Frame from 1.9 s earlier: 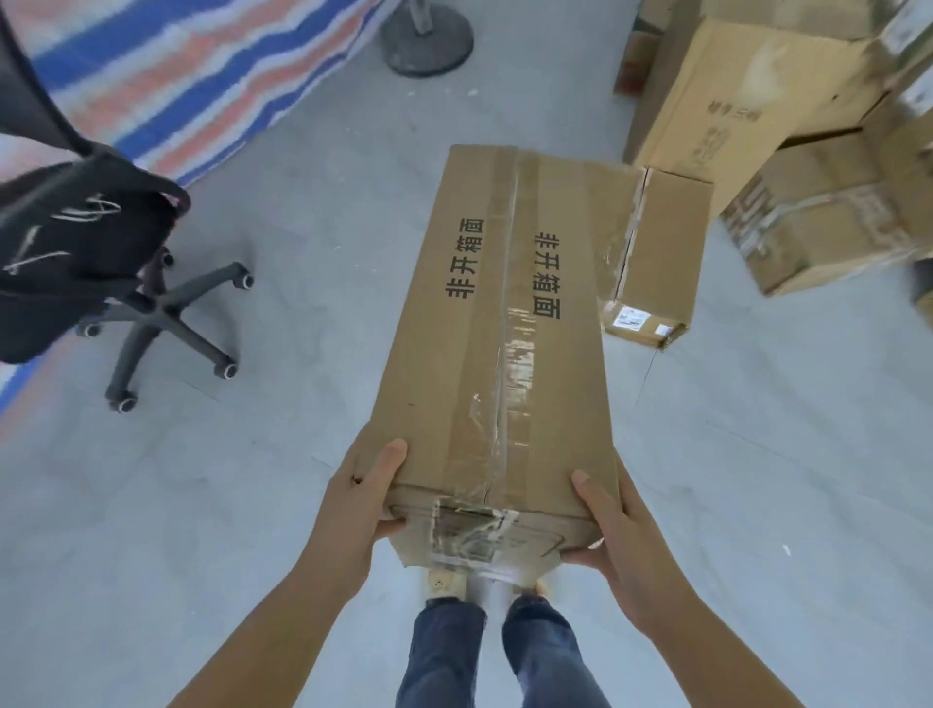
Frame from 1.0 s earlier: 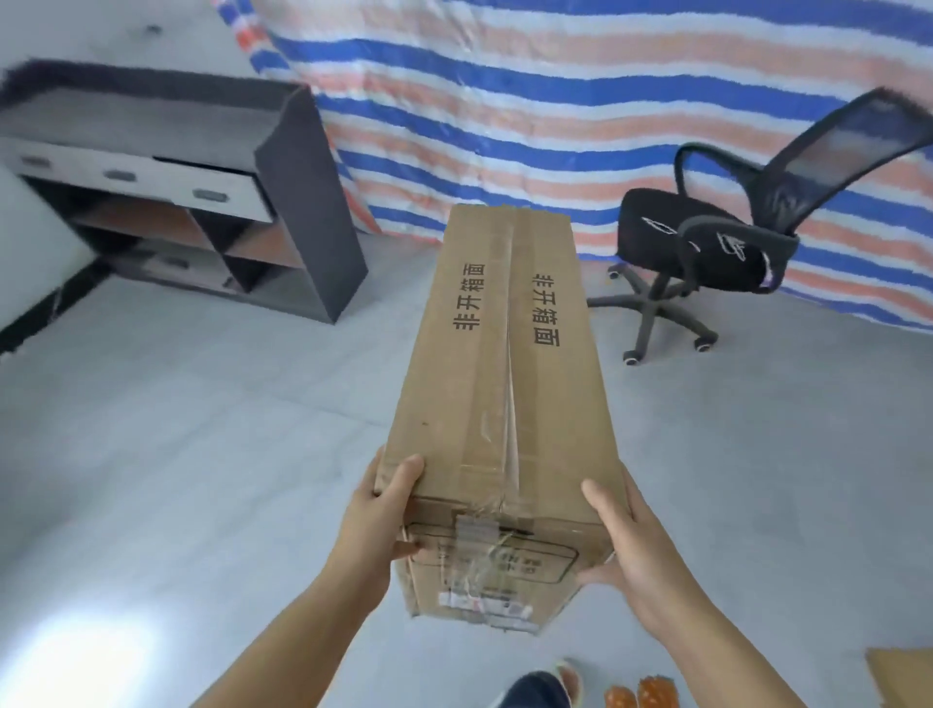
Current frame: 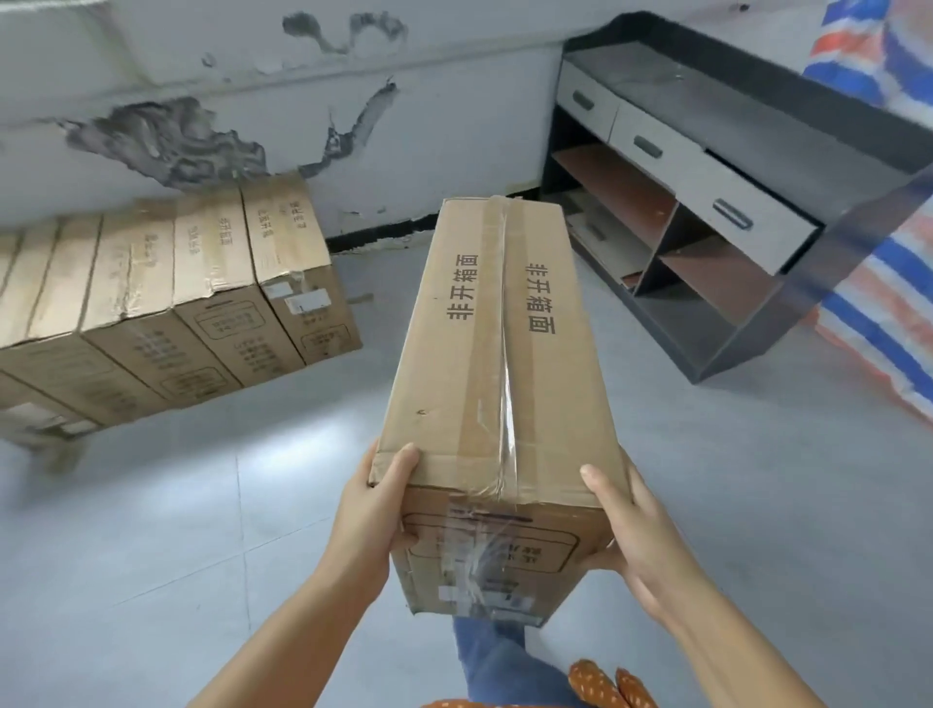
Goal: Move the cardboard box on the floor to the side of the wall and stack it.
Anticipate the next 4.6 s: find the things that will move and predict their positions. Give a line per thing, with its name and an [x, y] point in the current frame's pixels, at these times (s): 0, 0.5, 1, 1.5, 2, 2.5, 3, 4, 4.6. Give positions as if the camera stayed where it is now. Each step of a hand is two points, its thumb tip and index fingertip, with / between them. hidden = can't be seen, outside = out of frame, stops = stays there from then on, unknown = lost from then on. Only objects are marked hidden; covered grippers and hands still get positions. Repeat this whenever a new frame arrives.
long narrow cardboard box: [503, 401] [412, 248] [362, 166] [361, 176] [359, 222] [351, 216] stops
left hand: [416, 442]/[421, 427] [342, 244]/[345, 238] [299, 148]/[299, 149] [331, 170]/[331, 175] [348, 255]/[345, 276] [333, 259]/[338, 268] [312, 184]/[319, 184] [316, 116]/[327, 107] [389, 229]/[411, 212]
right hand: [583, 460]/[583, 426] [459, 236]/[455, 221] [392, 147]/[392, 139] [394, 157]/[393, 157] [399, 241]/[400, 239] [391, 238]/[387, 238] [378, 162]/[376, 163] [388, 101]/[431, 145] [333, 341]/[419, 418]

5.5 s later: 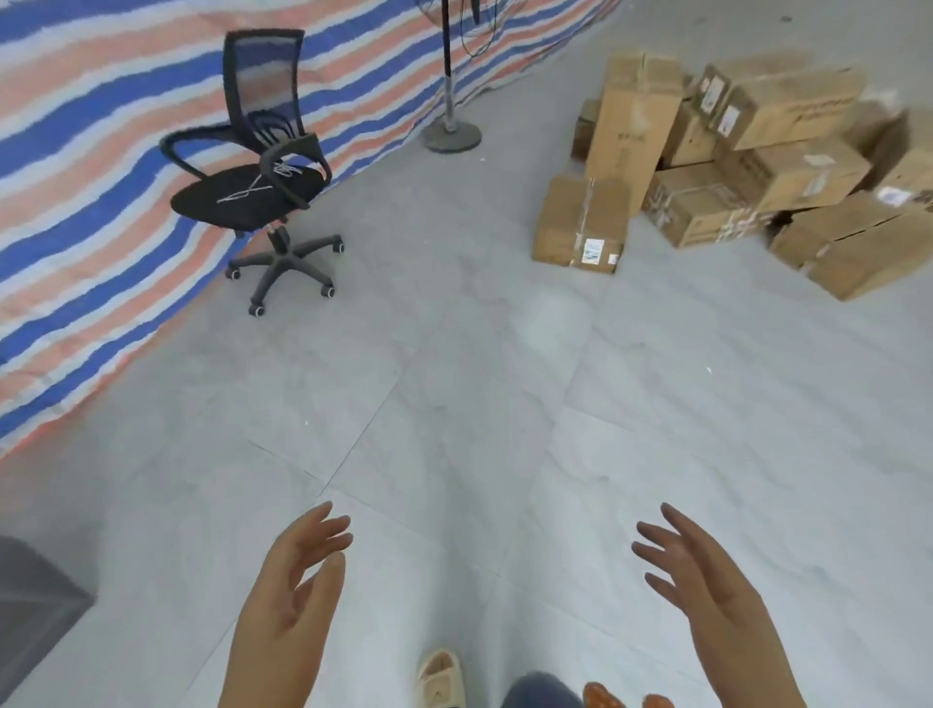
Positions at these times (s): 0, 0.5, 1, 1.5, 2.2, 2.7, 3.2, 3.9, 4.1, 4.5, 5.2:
plain cardboard box with white tape: [582, 223] [582, 223] [582, 223] [582, 223] [582, 223] [582, 223] [578, 222] [567, 257] [566, 255] [583, 230] [606, 150]
left hand: [332, 555]/[349, 511] [519, 297]/[543, 257] [622, 173]/[643, 137] [668, 82]/[676, 68] [696, 55]/[699, 39] [640, 79]/[634, 76] [605, 191]/[597, 203] [596, 243]/[599, 258] [599, 246]/[603, 259] [597, 204]/[598, 214] [689, 105]/[686, 122]
right hand: [685, 573]/[650, 503] [720, 314]/[720, 307] [782, 193]/[777, 185] [798, 112]/[795, 102] [786, 33]/[781, 34] [697, 51]/[687, 53] [621, 156]/[616, 161] [616, 193]/[616, 195] [617, 195]/[621, 197] [616, 152]/[614, 160] [650, 46]/[646, 55]

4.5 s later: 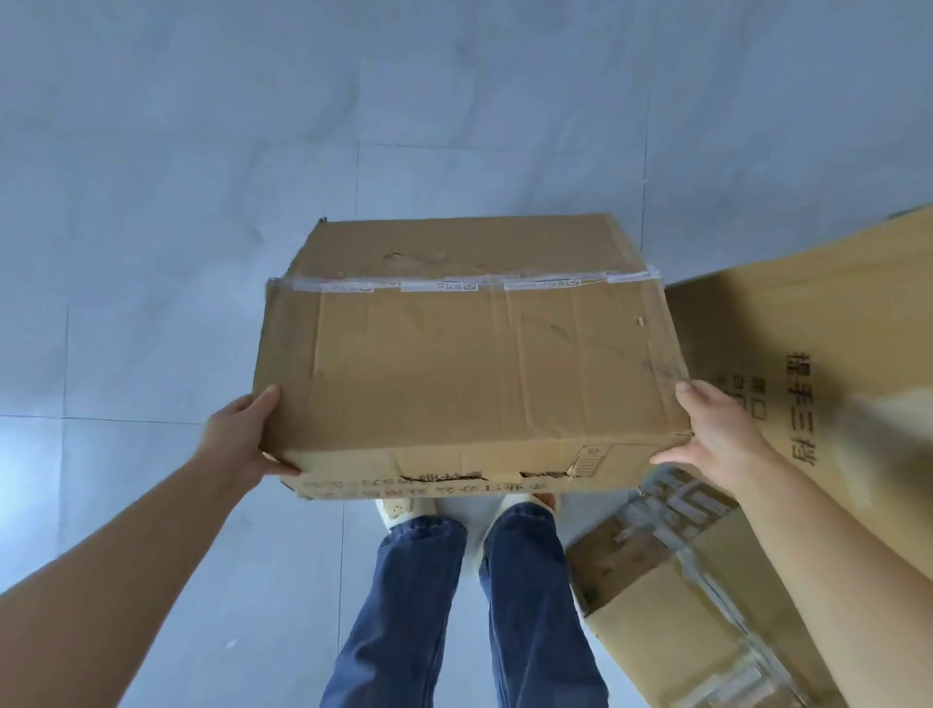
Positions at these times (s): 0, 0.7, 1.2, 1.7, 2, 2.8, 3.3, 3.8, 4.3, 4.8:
plain cardboard box with white tape: [469, 350] [302, 417] outside outside outside outside outside hidden hidden hidden

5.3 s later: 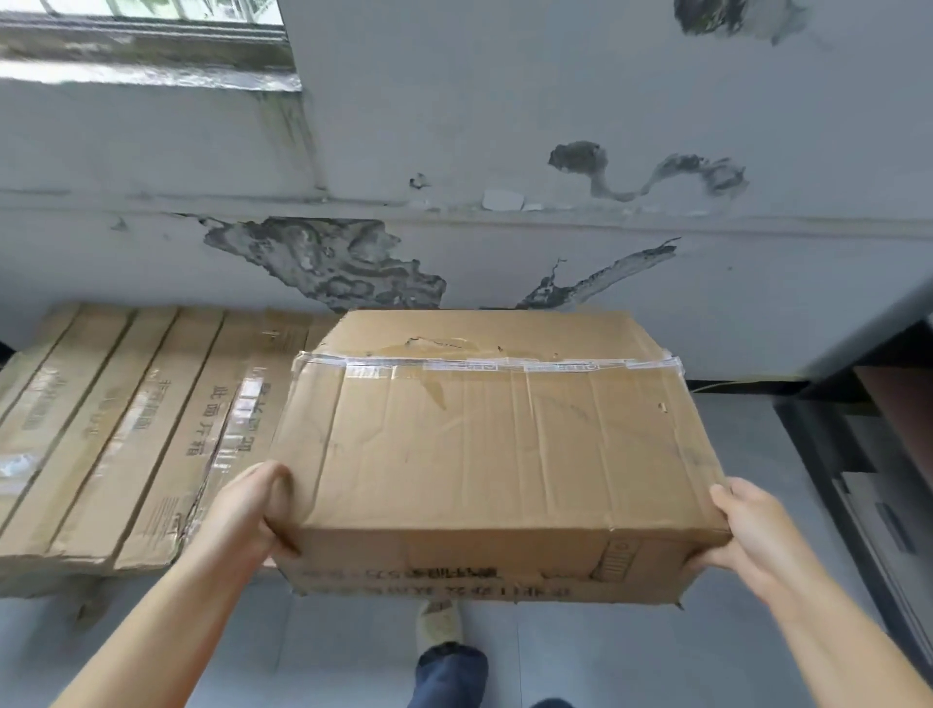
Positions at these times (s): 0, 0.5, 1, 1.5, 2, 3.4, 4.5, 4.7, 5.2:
plain cardboard box with white tape: [496, 450] [483, 355] [481, 352] [479, 362] [479, 362] hidden hidden hidden hidden
left hand: [291, 477]/[293, 471] [370, 399]/[370, 406] [370, 398]/[363, 406] [390, 407]/[379, 388] [415, 549]/[428, 526] unknown
right hand: [707, 479]/[685, 484] [609, 425]/[619, 407] [606, 424]/[617, 407] [612, 475]/[624, 424] outside unknown

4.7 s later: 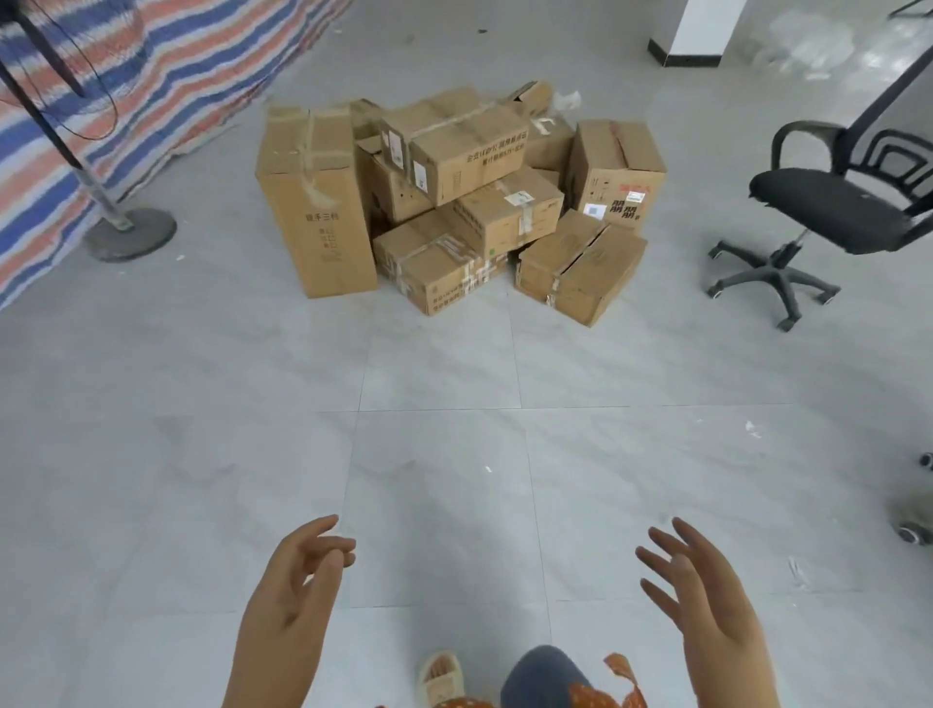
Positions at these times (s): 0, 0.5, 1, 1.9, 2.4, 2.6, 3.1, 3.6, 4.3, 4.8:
cardboard box with green logos and printed notice: [453, 143] [453, 143] [453, 143] [453, 143] [453, 143] [451, 141] [451, 121] [433, 108] [433, 180] [432, 265]
left hand: [348, 547]/[356, 526] [466, 254]/[473, 230] [487, 153]/[491, 132] [448, 61]/[445, 60] [432, 127]/[423, 138] [431, 151]/[427, 164] [417, 126]/[412, 133] [418, 113]/[411, 119] [498, 197]/[482, 205] [570, 275]/[556, 294]
right hand: [668, 546]/[661, 519] [660, 219]/[648, 243] [614, 123]/[610, 151] [550, 54]/[547, 58] [515, 95]/[516, 101] [510, 117]/[513, 125] [512, 91]/[505, 92] [496, 63]/[484, 63] [452, 101]/[435, 108] [381, 174]/[373, 177]

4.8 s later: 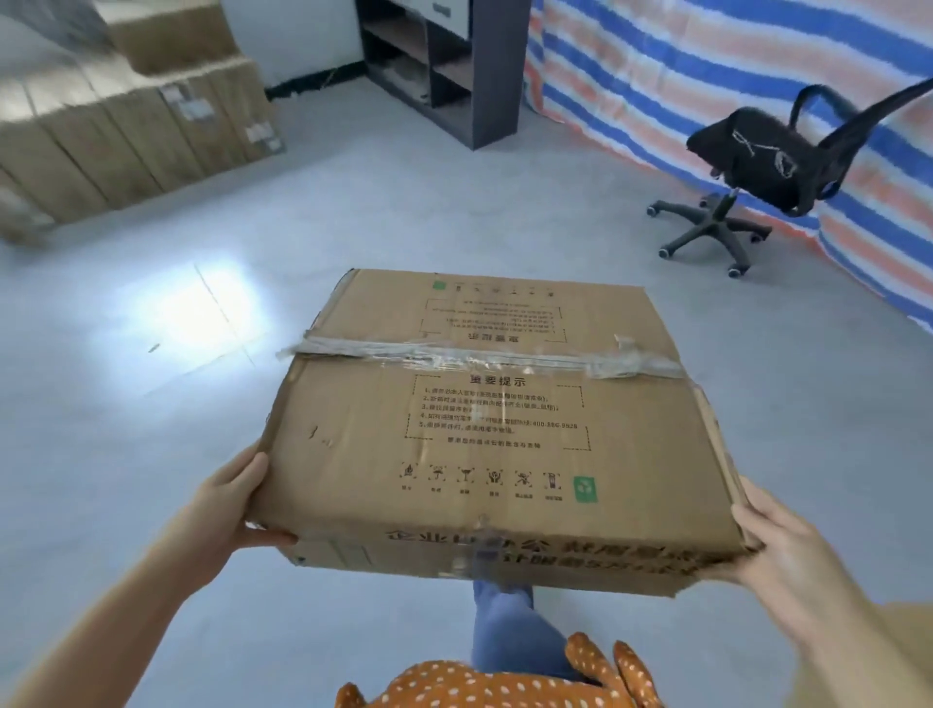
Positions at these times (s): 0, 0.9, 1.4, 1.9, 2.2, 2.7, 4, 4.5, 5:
cardboard box with green logos and printed notice: [496, 426] [350, 184] [268, 97] [238, 32] [207, 15] outside outside outside outside
left hand: [266, 451]/[286, 433] [210, 233]/[222, 228] [144, 128]/[158, 129] [150, 71]/[151, 60] [126, 49]/[124, 43] outside outside outside outside
right hand: [726, 502]/[707, 462] [482, 167]/[456, 149] [386, 93]/[360, 67] [331, 21]/[315, 10] [290, 1]/outside outside outside outside outside

